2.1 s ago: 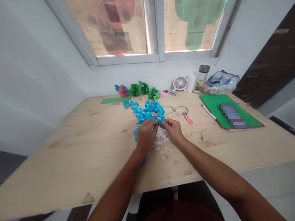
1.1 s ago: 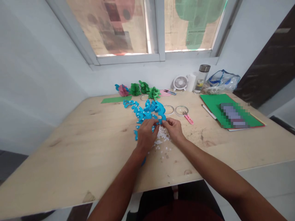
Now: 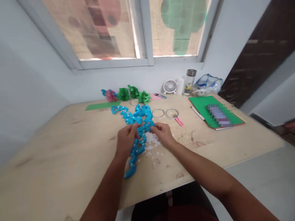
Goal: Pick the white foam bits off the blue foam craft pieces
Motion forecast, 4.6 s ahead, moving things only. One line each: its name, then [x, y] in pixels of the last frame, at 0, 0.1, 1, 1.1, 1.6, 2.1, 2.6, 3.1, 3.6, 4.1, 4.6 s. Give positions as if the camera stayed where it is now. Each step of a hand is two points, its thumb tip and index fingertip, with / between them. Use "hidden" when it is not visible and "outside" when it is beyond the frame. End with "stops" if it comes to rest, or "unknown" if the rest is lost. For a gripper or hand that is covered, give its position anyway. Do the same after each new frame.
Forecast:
curved blue foam craft piece: [147, 125] [145, 124] [148, 130] [148, 130] [149, 132] [152, 129] [153, 129] [150, 130] [150, 132] [149, 131] [148, 136]
left hand: [138, 125]/[142, 128] [139, 124]/[141, 124] [147, 129]/[147, 128] [147, 129]/[147, 127] [149, 131]/[149, 131] [127, 125]/[130, 128] [147, 129]/[144, 131] [139, 131]/[141, 132] [142, 131]/[138, 132] unknown
right hand: [150, 127]/[150, 132] [148, 130]/[149, 136] [149, 129]/[148, 131] [149, 129]/[149, 132] [150, 128]/[152, 132] [154, 123]/[157, 129] [155, 123]/[158, 129] [154, 124]/[153, 125] [152, 125]/[149, 125] [152, 126]/[152, 129] [150, 130]/[149, 132]

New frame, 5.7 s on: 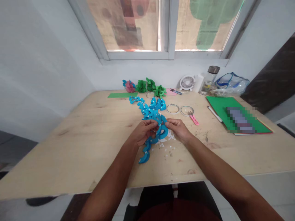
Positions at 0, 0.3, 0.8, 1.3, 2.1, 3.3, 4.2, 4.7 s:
curved blue foam craft piece: [162, 128] [163, 126] [165, 126] [164, 126] [164, 126] [164, 126] [160, 123] [162, 121]

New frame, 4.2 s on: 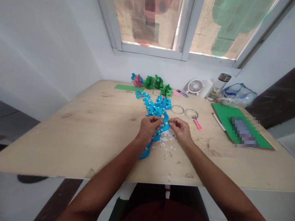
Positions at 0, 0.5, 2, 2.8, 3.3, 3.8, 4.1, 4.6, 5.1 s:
curved blue foam craft piece: [165, 122] [167, 121] [167, 122] [167, 125] [166, 126] [167, 128] stops
left hand: [164, 121]/[162, 122] [165, 121]/[163, 122] [169, 124]/[165, 124] [168, 126]/[165, 126] [166, 124]/[164, 126] [168, 125]/[165, 128] [166, 123]/[164, 121] [165, 122]/[163, 122] [165, 124]/[164, 126]
right hand: [170, 124]/[168, 123] [168, 126]/[167, 123] [169, 126]/[170, 125] [168, 124]/[168, 127] [167, 124]/[168, 127] [168, 123]/[168, 126] [168, 124]/[168, 127] stops

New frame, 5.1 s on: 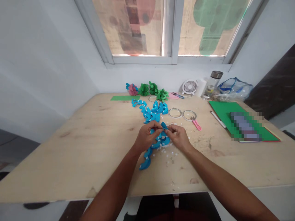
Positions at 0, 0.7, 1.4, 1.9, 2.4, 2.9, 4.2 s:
left hand: [162, 130]/[161, 132] [161, 129]/[159, 131] [159, 129]/[159, 131] [160, 130]/[159, 130] [160, 130]/[157, 128] [161, 131]/[158, 129] [167, 134]/[167, 131]

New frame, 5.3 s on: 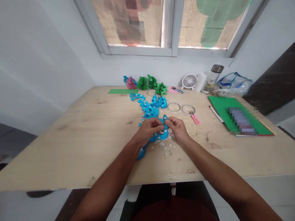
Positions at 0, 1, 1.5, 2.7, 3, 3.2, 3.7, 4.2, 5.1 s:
left hand: [167, 128]/[163, 128] [167, 126]/[164, 128] [162, 122]/[163, 121] [161, 122]/[161, 124] [161, 122]/[162, 124] [161, 122]/[162, 122] [162, 122]/[162, 123] [162, 122]/[162, 126] [164, 125]/[164, 124]

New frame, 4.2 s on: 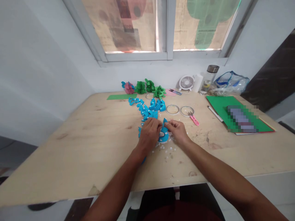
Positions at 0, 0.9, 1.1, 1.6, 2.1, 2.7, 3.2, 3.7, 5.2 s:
curved blue foam craft piece: [164, 132] [164, 130] [162, 127] [162, 126] [162, 126] [165, 121] [165, 121] [164, 121] [165, 124]
left hand: [161, 125]/[162, 129] [163, 128]/[163, 127] [160, 126]/[161, 125] [160, 125]/[160, 124] [159, 125]/[159, 123] [164, 127]/[164, 128] [165, 127]/[165, 129] [164, 127]/[164, 131] [155, 124]/[155, 129]

